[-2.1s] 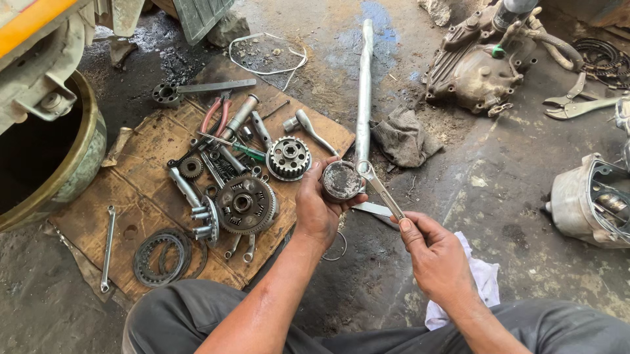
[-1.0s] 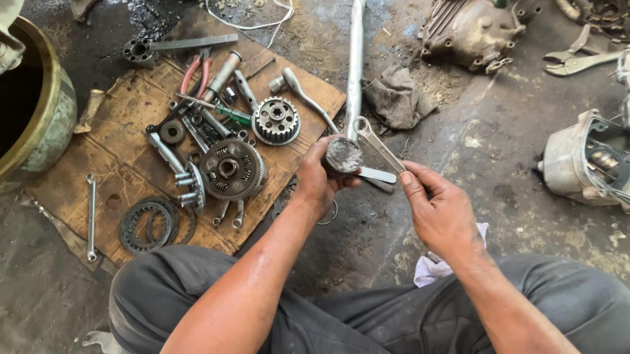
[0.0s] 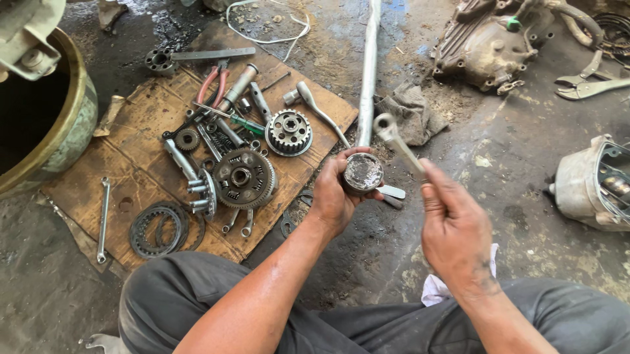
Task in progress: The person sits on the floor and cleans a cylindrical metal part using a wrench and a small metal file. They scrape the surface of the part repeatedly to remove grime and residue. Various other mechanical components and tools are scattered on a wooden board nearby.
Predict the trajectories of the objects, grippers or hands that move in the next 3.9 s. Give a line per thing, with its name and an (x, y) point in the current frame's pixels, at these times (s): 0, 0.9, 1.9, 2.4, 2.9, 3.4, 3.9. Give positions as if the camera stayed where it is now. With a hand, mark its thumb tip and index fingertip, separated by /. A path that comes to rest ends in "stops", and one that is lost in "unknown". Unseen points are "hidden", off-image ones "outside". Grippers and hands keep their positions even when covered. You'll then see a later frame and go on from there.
offset ring wrench: (408, 156) (400, 172) (409, 162) (390, 185) (403, 165) (390, 180) (388, 188)
left hand: (343, 162)/(367, 150) (347, 166)/(371, 149) (348, 173)/(368, 147) (349, 173)/(368, 146) (345, 176)/(364, 146) (347, 176)/(370, 152) (349, 178)/(372, 158)
right hand: (420, 185)/(420, 159) (414, 192)/(412, 170) (419, 195)/(420, 171) (405, 197)/(405, 176) (410, 192)/(408, 170) (406, 199)/(404, 178) (402, 200)/(401, 181)

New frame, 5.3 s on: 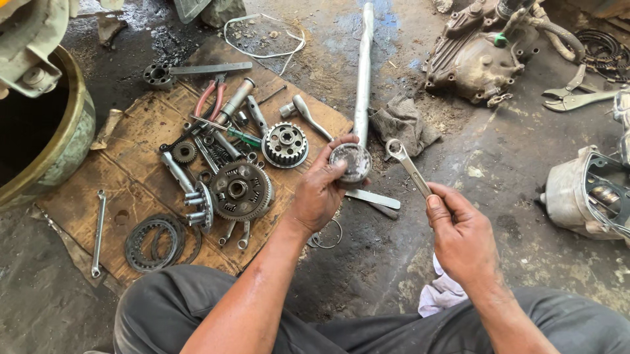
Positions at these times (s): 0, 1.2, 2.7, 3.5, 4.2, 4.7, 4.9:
grimy cylindrical metal piston: (349, 163) (337, 173) (339, 177) (331, 177) (333, 176) (321, 156) (334, 172)
offset ring wrench: (417, 177) (386, 197) (392, 186) (369, 198) (386, 182) (383, 235) (387, 245)
flat metal file blade: (370, 197) (370, 197) (370, 197) (370, 197) (370, 197) (370, 197) (368, 210)
left hand: (340, 161)/(354, 138) (315, 164)/(331, 145) (319, 166)/(334, 150) (315, 165)/(328, 152) (315, 165)/(329, 152) (293, 139)/(316, 134) (303, 142)/(339, 145)
right hand: (430, 200)/(426, 187) (399, 210)/(398, 195) (397, 219)/(395, 195) (388, 219)/(378, 190) (399, 218)/(396, 186) (391, 235)/(388, 229) (387, 220)/(392, 206)

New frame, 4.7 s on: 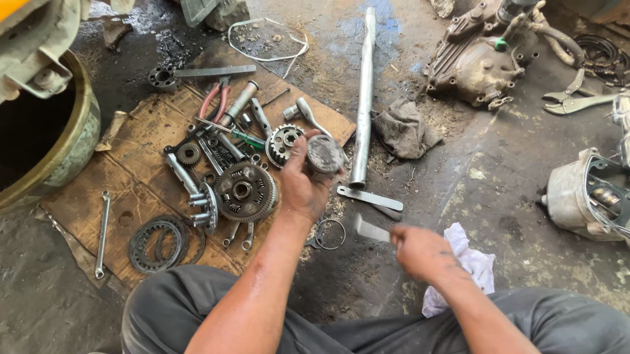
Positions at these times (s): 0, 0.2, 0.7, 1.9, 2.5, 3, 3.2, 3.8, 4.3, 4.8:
grimy cylindrical metal piston: (324, 156) (337, 173) (345, 174) (374, 186) (344, 173) (361, 174) (368, 181) (364, 189) (365, 197) (366, 191)
flat metal file blade: (370, 198) (383, 207) (384, 210) (409, 203) (437, 186) (437, 195) (445, 182) (409, 194) stops
left hand: (296, 140)/(318, 135) (305, 143)/(342, 146) (335, 158)/(350, 147) (355, 162)/(380, 166) (325, 152)/(351, 153) (335, 152)/(366, 153) (342, 151)/(381, 160) (344, 165)/(373, 171) (343, 173)/(372, 178) (342, 170)/(369, 175)
right hand: (392, 235)/(389, 229) (388, 220)/(392, 207) (401, 212)/(405, 212) (399, 194)/(402, 195) (442, 191)/(435, 156) (426, 191)/(426, 191) (425, 186)/(422, 168) (394, 189)/(400, 189) (386, 192)/(388, 193) (391, 191)/(390, 193)

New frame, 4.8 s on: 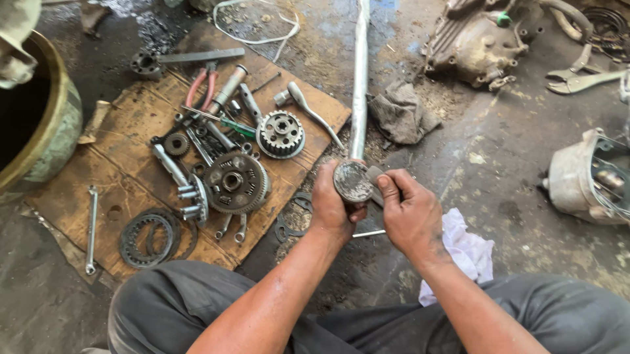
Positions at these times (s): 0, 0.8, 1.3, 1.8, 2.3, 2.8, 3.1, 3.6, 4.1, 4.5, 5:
grimy cylindrical metal piston: (353, 182) (347, 183) (344, 182) (338, 176) (341, 177) (337, 171) (340, 175) (340, 173) (344, 173) (341, 174) (339, 169)
flat metal file blade: (388, 187) (384, 196) (383, 191) (421, 170) (384, 194) (385, 194) (389, 191) (388, 194) (392, 199) (387, 201) (378, 209)
left hand: (329, 161)/(357, 165) (327, 162)/(357, 165) (325, 162)/(353, 162) (316, 157)/(349, 155) (320, 159)/(351, 157) (313, 157)/(343, 153) (318, 158)/(348, 156) (315, 157)/(345, 155) (319, 157)/(347, 157) (318, 157)/(346, 155) (313, 156)/(343, 153)
right hand: (379, 181)/(379, 183) (374, 182)/(383, 185) (375, 179)/(381, 179) (411, 165)/(409, 165) (371, 189)/(374, 171) (373, 189)/(373, 175) (374, 185)/(376, 169) (370, 189)/(371, 172) (370, 188)/(372, 174) (368, 191)/(370, 175) (360, 200)/(358, 186)

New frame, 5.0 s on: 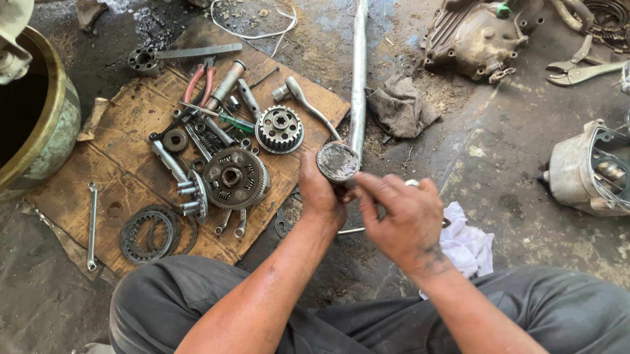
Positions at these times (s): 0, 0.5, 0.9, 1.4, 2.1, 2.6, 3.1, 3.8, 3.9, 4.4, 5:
grimy cylindrical metal piston: (338, 162) (350, 171) (350, 173) (351, 172) (347, 172) (345, 174) (343, 175) (341, 172) (339, 164) (347, 172) (346, 170)
flat metal file blade: (376, 202) (391, 188) (392, 186) (393, 183) (388, 189) (380, 201) (379, 206) (378, 211) (382, 201) (376, 197) (390, 182)
left hand: (312, 149)/(342, 146) (323, 151)/(350, 151) (326, 152)/(351, 151) (325, 154)/(348, 153) (323, 154)/(346, 153) (324, 153)/(347, 152) (324, 150)/(349, 149) (318, 148)/(342, 146) (313, 148)/(339, 145) (325, 149)/(351, 150) (321, 150)/(347, 150)
right hand: (358, 192)/(356, 178) (375, 181)/(377, 166) (371, 180)/(371, 168) (370, 181)/(370, 166) (371, 183)/(371, 168) (370, 187)/(368, 174) (367, 190)/(362, 177) (362, 197)/(357, 182) (362, 199)/(358, 185) (366, 184)/(364, 169) (376, 184)/(366, 169)

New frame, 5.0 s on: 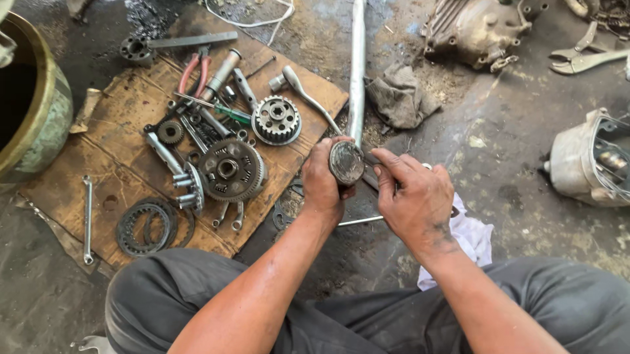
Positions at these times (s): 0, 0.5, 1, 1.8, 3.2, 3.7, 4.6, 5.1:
flat metal file blade: (390, 174) (406, 163) (396, 170) (400, 170) (394, 173) (392, 177) stops
left hand: (321, 141)/(347, 142) (315, 135)/(346, 136) (334, 140)/(360, 133) (327, 147)/(352, 127) (329, 134)/(343, 134) (330, 134)/(346, 136) (330, 133)/(346, 134) (334, 134)/(353, 136)
right hand: (376, 176)/(366, 161) (391, 161)/(392, 144) (380, 165)/(379, 147) (383, 163)/(388, 146) (369, 170)/(369, 157) (375, 172)/(377, 157) (369, 176)/(370, 160) (371, 175)/(373, 161)

